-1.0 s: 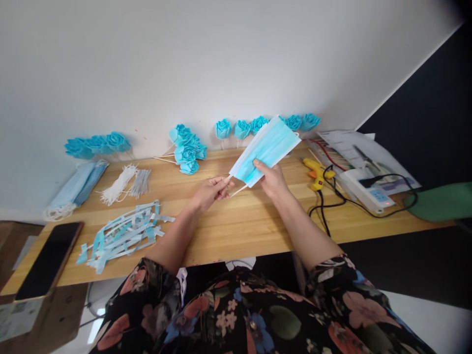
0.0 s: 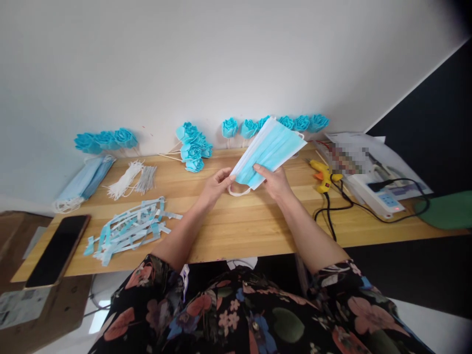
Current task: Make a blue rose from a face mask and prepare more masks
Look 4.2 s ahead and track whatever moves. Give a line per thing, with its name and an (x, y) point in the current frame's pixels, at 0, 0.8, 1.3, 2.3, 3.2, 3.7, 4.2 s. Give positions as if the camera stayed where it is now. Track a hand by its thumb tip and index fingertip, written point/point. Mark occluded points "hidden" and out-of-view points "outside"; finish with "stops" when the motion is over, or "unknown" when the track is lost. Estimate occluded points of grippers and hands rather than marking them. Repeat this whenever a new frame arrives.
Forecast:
stack of blue face masks: (267, 152) (244, 169) (246, 166) (246, 167) (265, 154) (267, 154) (263, 159)
left hand: (238, 177)/(235, 173) (231, 183)/(231, 179) (234, 181)/(232, 177) (235, 177)/(232, 179) (238, 177)/(235, 181) (237, 177)/(233, 179) (237, 178)/(230, 182)
right hand: (253, 165)/(255, 159) (239, 178)/(241, 173) (239, 179)/(240, 171) (240, 176)/(239, 172) (254, 163)/(257, 159) stops

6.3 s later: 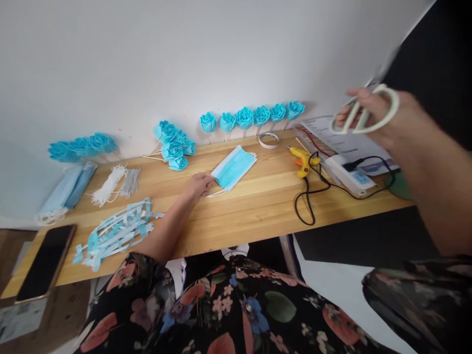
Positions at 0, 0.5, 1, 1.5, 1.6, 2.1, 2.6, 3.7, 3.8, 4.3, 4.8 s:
white-handled scissors: (368, 100) (242, 188) (238, 189) (234, 187) (233, 187) (229, 187) (233, 183) (223, 180) stops
left hand: (215, 177)/(211, 181) (215, 176)/(211, 180) (214, 175)/(211, 179) (215, 176)/(212, 177) (216, 176)/(213, 177) (219, 177)/(216, 172) (216, 174)/(219, 171) (216, 179)/(217, 184) (216, 179)/(217, 185) stops
right hand: (350, 95)/(344, 99) (237, 187)/(233, 191) (232, 190)/(232, 199) (228, 191)/(235, 198) (227, 191)/(236, 198) (220, 189)/(231, 197) (229, 180)/(224, 190) (219, 174)/(215, 184) stops

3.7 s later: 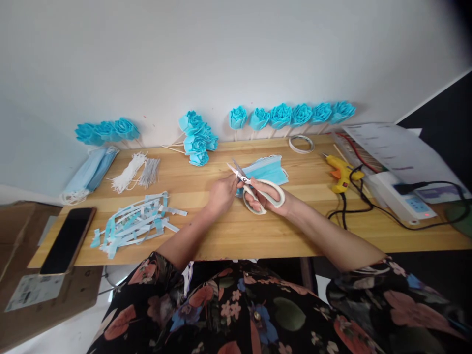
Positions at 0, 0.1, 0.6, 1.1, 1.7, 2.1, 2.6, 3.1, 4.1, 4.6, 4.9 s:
stack of blue face masks: (265, 172) (266, 172) (267, 173) (269, 173) (256, 176) (256, 177) (254, 169) (250, 174) (250, 181) (249, 180) (246, 182)
white-handled scissors: (255, 189) (255, 189) (257, 189) (256, 189) (301, 175) (306, 181) (306, 181) (306, 181) (306, 181) (303, 178) (300, 176)
bunch of white ear loops: hidden hidden hidden hidden (220, 172) (215, 171) (217, 182) (240, 211) (249, 231) (234, 230) (215, 224)
left hand: (238, 181)/(239, 188) (238, 181)/(239, 188) (238, 181)/(239, 188) (240, 183)/(242, 187) (225, 167)/(222, 159) (217, 161)/(218, 153) (203, 148)/(210, 143) (205, 190)/(215, 188) (242, 194)/(246, 195) (239, 196)/(240, 201) (229, 196)/(221, 203)
right hand: (248, 179)/(239, 188) (248, 179)/(239, 188) (250, 180)/(240, 189) (252, 180)/(240, 190) (301, 176)/(302, 167) (242, 199)/(234, 189) (228, 188)/(226, 190) (236, 192)/(231, 197) (248, 213)/(239, 213) (314, 186)/(304, 180) (303, 184)/(303, 178)

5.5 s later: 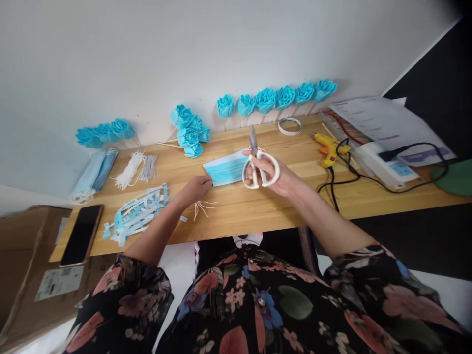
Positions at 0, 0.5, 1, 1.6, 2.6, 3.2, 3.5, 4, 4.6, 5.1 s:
stack of blue face masks: (230, 169) (227, 169) (228, 168) (240, 160) (235, 158) (235, 158) (236, 160) stops
white-handled scissors: (257, 162) (244, 161) (245, 158) (249, 190) (240, 187) (239, 190) (242, 188) (241, 191) (240, 189) (241, 183)
bunch of white ear loops: (201, 206) (194, 204) (199, 203) (206, 192) (209, 194) (212, 198) (210, 199) (225, 172) stops
left hand: (213, 185)/(207, 189) (206, 182)/(208, 186) (208, 181)/(210, 183) (219, 165)/(217, 168) (219, 168)/(220, 165) (225, 170)/(226, 163) (225, 171)/(226, 172) (227, 175)/(230, 182) (228, 178)/(230, 186) (225, 174)/(230, 183)
right hand: (248, 160)/(243, 154) (234, 158)/(235, 157) (233, 157)/(236, 152) (242, 188)/(239, 196) (233, 185)/(227, 187) (229, 192)/(227, 186) (237, 190)/(230, 186) (235, 196)/(231, 190) (231, 199)/(232, 185) (235, 187)/(228, 185)

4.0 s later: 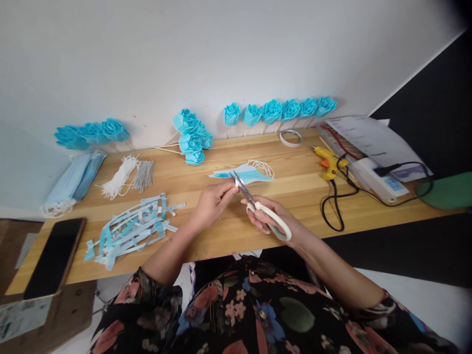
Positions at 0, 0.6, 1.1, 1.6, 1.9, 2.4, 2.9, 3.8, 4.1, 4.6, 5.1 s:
stack of blue face masks: (245, 174) (246, 177) (246, 175) (247, 176) (249, 180) (250, 185) (250, 185) (243, 179) (241, 178) (242, 190) (255, 194)
white-handled scissors: (260, 208) (254, 204) (260, 200) (258, 201) (257, 203) (258, 201) (258, 201) (285, 161) (294, 165) stops
bunch of white ear loops: (235, 185) (236, 185) (237, 185) (231, 184) (230, 188) hidden hidden hidden (216, 201) (209, 192) (236, 200)
left hand: (240, 188)/(240, 195) (239, 191)/(239, 199) (238, 188)/(241, 197) (233, 181)/(228, 171) (238, 186)/(240, 190) (237, 187)/(236, 197) (235, 186)/(239, 193) unknown
right hand: (252, 213)/(242, 204) (241, 213)/(241, 197) (252, 203)/(238, 199) (256, 200)/(240, 201) (256, 203)/(239, 203) (254, 198)/(238, 201) (251, 198)/(235, 202) (280, 164)/(283, 153) (256, 179)/(256, 161) (242, 205)/(234, 187) (236, 193)/(233, 188)

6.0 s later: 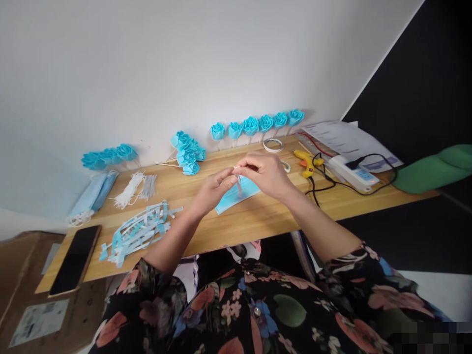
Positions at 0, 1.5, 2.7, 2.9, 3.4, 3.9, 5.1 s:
stack of blue face masks: (237, 194) (237, 194) (236, 193) (233, 186) (233, 165) (233, 170) (233, 170)
bunch of white ear loops: (239, 184) (134, 177) hidden hidden hidden hidden hidden
left hand: (238, 176)/(241, 174) (135, 177)/(130, 176) (244, 180)/(239, 181) (233, 172)/(229, 174) (224, 161)/(222, 157) (231, 174)/(225, 165) (229, 174)/(225, 169)
right hand: (231, 167)/(236, 175) (281, 209)/(273, 205) (253, 172)/(249, 172) (261, 163)/(259, 148) (239, 176)/(234, 167) (238, 183)/(234, 174) (241, 179)/(240, 181)

